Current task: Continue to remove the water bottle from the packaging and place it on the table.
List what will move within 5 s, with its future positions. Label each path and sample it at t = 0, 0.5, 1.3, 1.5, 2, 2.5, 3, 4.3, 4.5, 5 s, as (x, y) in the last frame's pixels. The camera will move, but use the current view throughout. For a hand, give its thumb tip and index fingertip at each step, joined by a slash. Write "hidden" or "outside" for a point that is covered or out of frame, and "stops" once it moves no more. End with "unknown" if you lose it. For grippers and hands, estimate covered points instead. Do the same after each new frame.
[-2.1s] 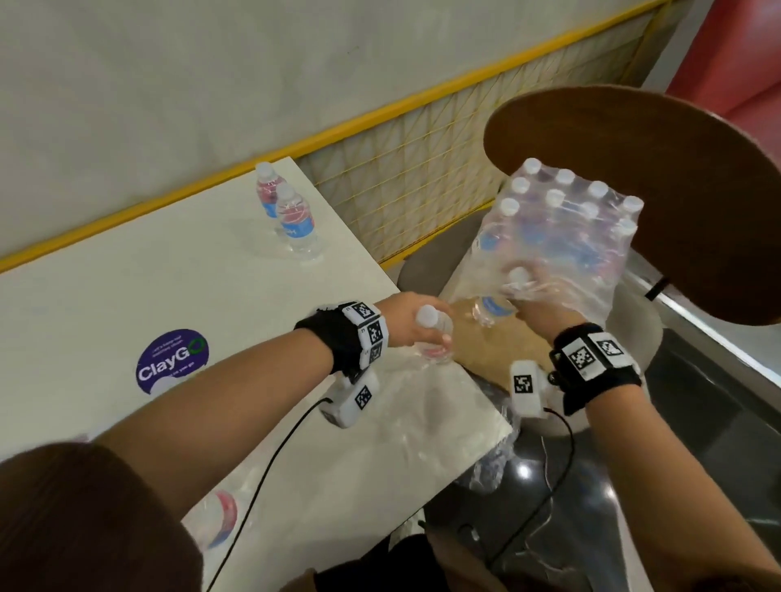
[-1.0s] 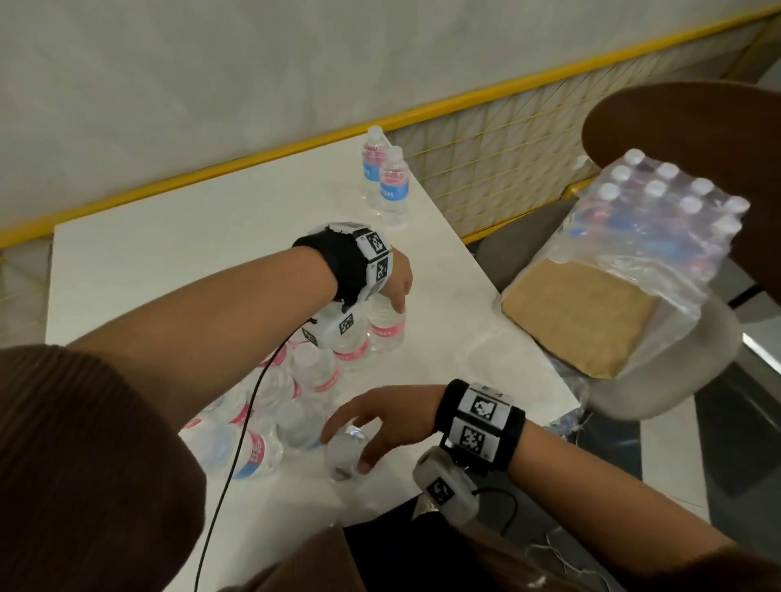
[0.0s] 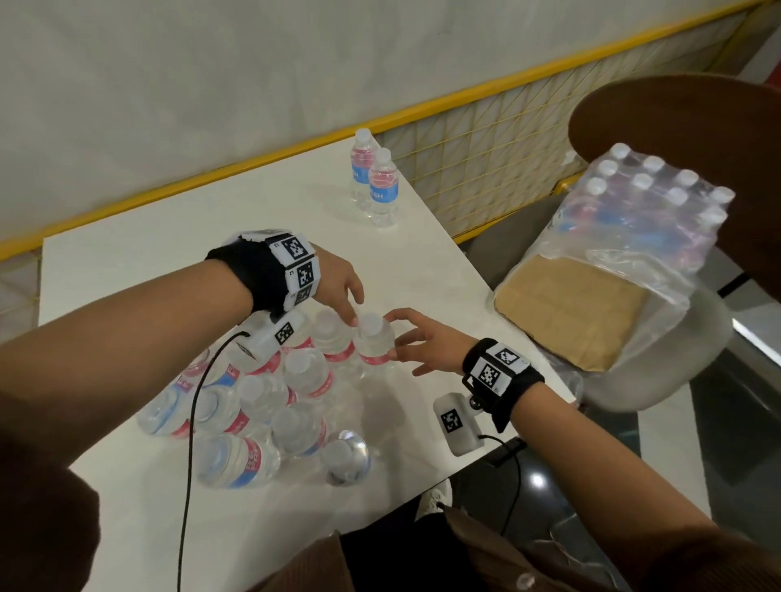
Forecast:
clear plastic packaging with cardboard base: (613, 261) (613, 261) (621, 243) (623, 241) (621, 247) (619, 247) (617, 243) (615, 255) stops
small water bottle: hidden hidden hidden hidden (565, 279) (536, 289) (537, 293) (416, 307) (398, 316) (377, 314)
small water bottle: hidden hidden hidden hidden hidden hidden hidden (393, 410) (364, 413) (343, 416)
left hand: (355, 324)/(360, 300) (500, 306)/(506, 279) (544, 260)/(570, 228) (544, 259)/(568, 227) (559, 288)/(552, 261) (549, 303)/(541, 278) (544, 308)/(538, 279) (410, 293)/(422, 277) (393, 298)/(404, 285) (384, 304)/(389, 292)
right hand: (387, 351)/(383, 323) (571, 256)/(577, 231) (583, 252)/(600, 245) (587, 243)/(607, 232) (578, 252)/(573, 259) (612, 256)/(610, 249) (622, 277)/(634, 265) (398, 423)/(374, 406) (368, 424)/(341, 406) (360, 422)/(327, 393)

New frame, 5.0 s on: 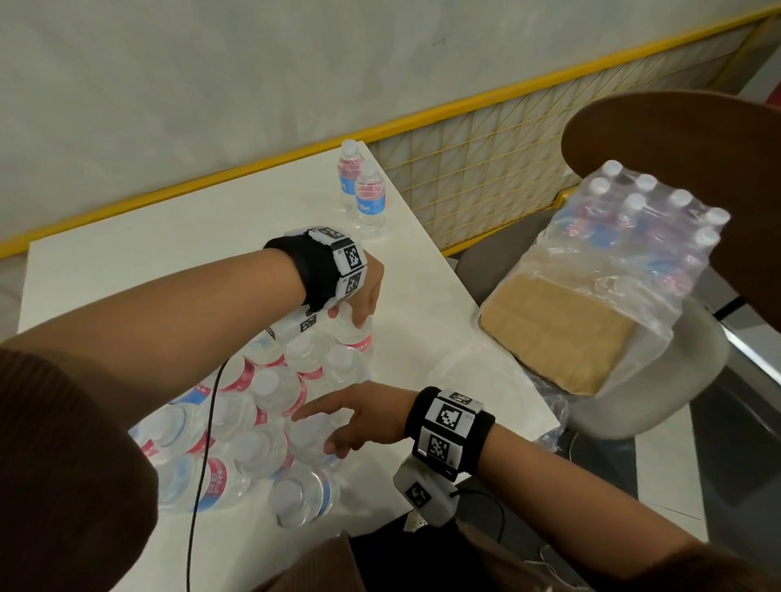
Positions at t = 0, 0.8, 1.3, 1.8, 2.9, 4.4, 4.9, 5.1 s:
clear plastic packaging with cardboard base: (600, 278) (600, 278) (620, 260) (630, 252) (620, 264) (604, 274) stops
small water bottle: hidden hidden hidden hidden (536, 310) (468, 292) (402, 322) (395, 328)
small water bottle: hidden hidden hidden hidden hidden (516, 331) (373, 440) (356, 423)
left hand: (359, 323)/(367, 309) (526, 313)/(545, 278) (552, 276)/(569, 236) (571, 282)/(594, 245) (560, 289)/(567, 270) (478, 275)/(470, 269) (409, 305)/(419, 288) (393, 314)/(417, 302)
right hand: (326, 448)/(295, 415) (492, 363)/(478, 349) (587, 256)/(584, 261) (614, 295)/(627, 272) (559, 302)/(554, 278) (508, 349)/(505, 309) (385, 466)/(347, 431) (357, 454)/(326, 411)

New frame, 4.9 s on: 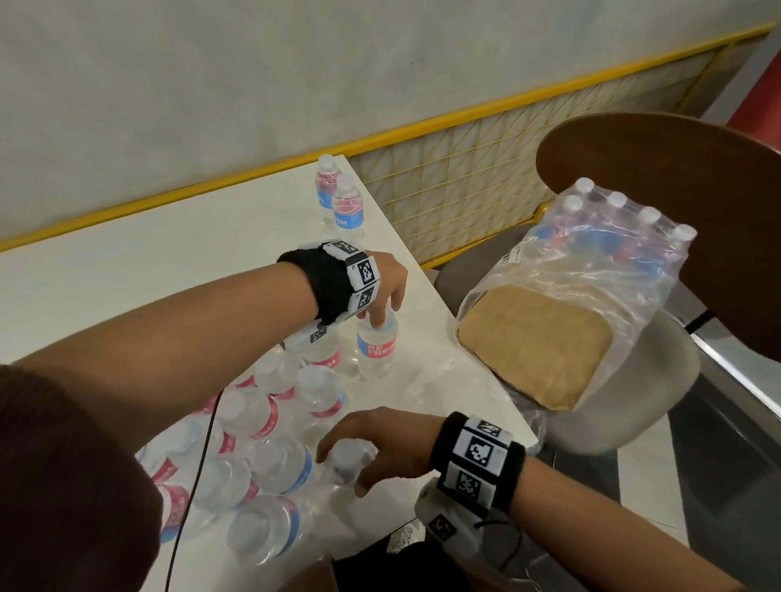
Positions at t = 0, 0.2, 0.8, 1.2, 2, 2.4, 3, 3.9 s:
clear plastic packaging with cardboard base: (574, 293) (574, 293) (574, 293) (595, 285) (600, 256) (591, 268) (581, 293) (600, 263)
small water bottle: (377, 339) (370, 346) (364, 358) hidden hidden hidden hidden hidden
small water bottle: (345, 464) (329, 446) (329, 446) (329, 446) (329, 446) (329, 446) (329, 446) hidden
small water bottle: hidden hidden (572, 220) (572, 220) (571, 218) (563, 265) (403, 407) (373, 399)
left hand: (384, 323)/(395, 305) (367, 332)/(393, 319) (440, 329)/(442, 311) (506, 303)/(518, 273) (507, 279)/(533, 269) (497, 285)/(524, 274) (494, 287)/(518, 272) (533, 244)/(565, 228)
right hand: (357, 492)/(318, 456) (328, 480)/(296, 435) (460, 334)/(459, 319) (525, 307)/(524, 286) (541, 265)/(562, 244) (547, 283)/(557, 279) (397, 420)/(381, 392) (551, 248)/(551, 248)

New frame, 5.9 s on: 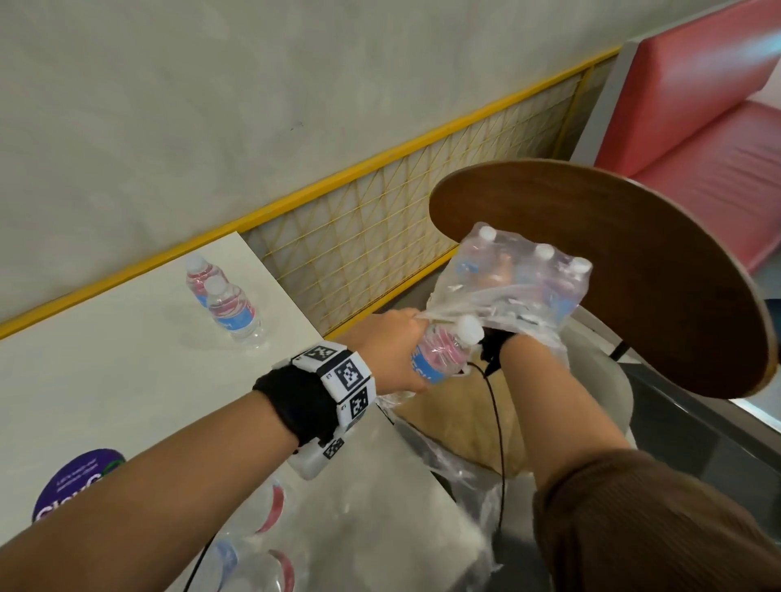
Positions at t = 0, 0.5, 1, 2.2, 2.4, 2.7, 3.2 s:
clear plastic packaging with cardboard base: (503, 320) (504, 331) (498, 348) (468, 412) stops
small water bottle: hidden hidden hidden hidden (234, 554) (234, 554) (224, 505)
small water bottle: (439, 354) (435, 376) (426, 375) (338, 483) (315, 502) (311, 514) (295, 492)
small water bottle: hidden hidden (505, 346) outside outside stops
left hand: (434, 386)/(433, 340) (429, 405)/(434, 356) (427, 407)/(427, 350) (322, 520)/(352, 450) (303, 525)/(332, 454) (301, 504)/(321, 443) (237, 479)/(250, 436)

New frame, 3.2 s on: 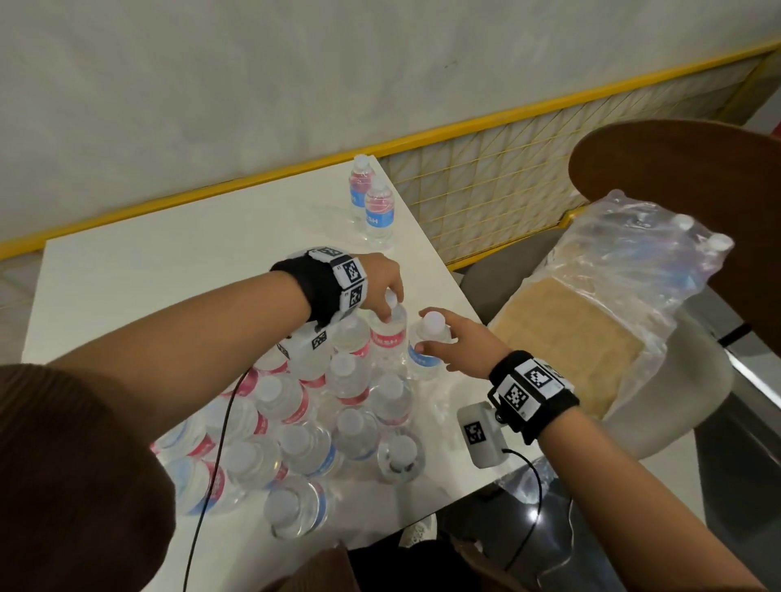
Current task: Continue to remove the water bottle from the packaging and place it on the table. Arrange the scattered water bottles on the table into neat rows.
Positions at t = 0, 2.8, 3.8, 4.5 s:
clear plastic packaging with cardboard base: (604, 305) (646, 271) (662, 256) (651, 265)
small water bottle: (388, 327) (320, 305) stops
small water bottle: (671, 244) (602, 272) (606, 275) (578, 287)
small water bottle: (705, 262) (705, 262) (686, 229) hidden
left hand: (392, 318)/(399, 296) (575, 311)/(563, 277) (606, 309)/(597, 273) (587, 317)/(579, 280)
right hand: (415, 344)/(420, 311) (593, 294)/(589, 299) (656, 288)/(662, 262) (631, 320)/(640, 299)

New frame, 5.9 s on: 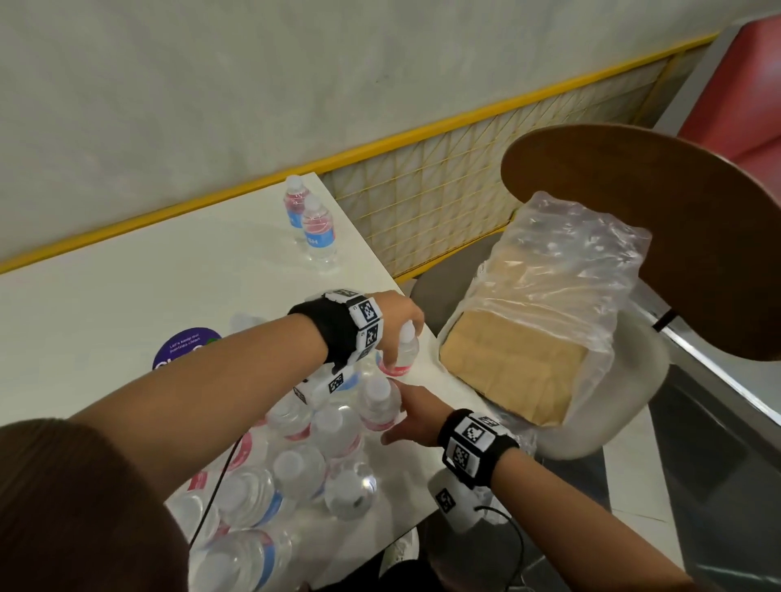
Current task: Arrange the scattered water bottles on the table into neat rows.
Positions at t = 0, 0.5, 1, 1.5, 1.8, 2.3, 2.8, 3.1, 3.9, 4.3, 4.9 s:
clear plastic packaging with cardboard base: (547, 311) (550, 305) (573, 298) (562, 282) stops
small water bottle: (399, 349) (387, 356) (383, 351) (375, 339) (343, 319) (300, 305) (239, 304) (235, 303) (242, 300) (238, 300) (295, 309)
small water bottle: (379, 403) (376, 401) (376, 401) (372, 401) (387, 378) (353, 306) (336, 272) (334, 269) (326, 254) (325, 251) (318, 237)
left hand: (395, 365)/(413, 332) (404, 388)/(410, 352) (394, 361)/(394, 341) (379, 316)/(374, 314) (343, 293)/(343, 285) (298, 284)/(295, 270) (234, 288)/(235, 279) (238, 281)/(233, 279) (243, 287)/(240, 279) (240, 287)/(234, 279) (291, 293)/(287, 280)
right hand: (380, 441)/(370, 387) (438, 419)/(430, 404) (496, 388)/(495, 385) (366, 409)/(351, 377) (392, 365)/(376, 351) (358, 285)/(343, 276) (351, 244)/(329, 246) (333, 253)/(336, 231) (331, 235)/(323, 230) (330, 235)/(324, 214) (296, 300)/(287, 269)

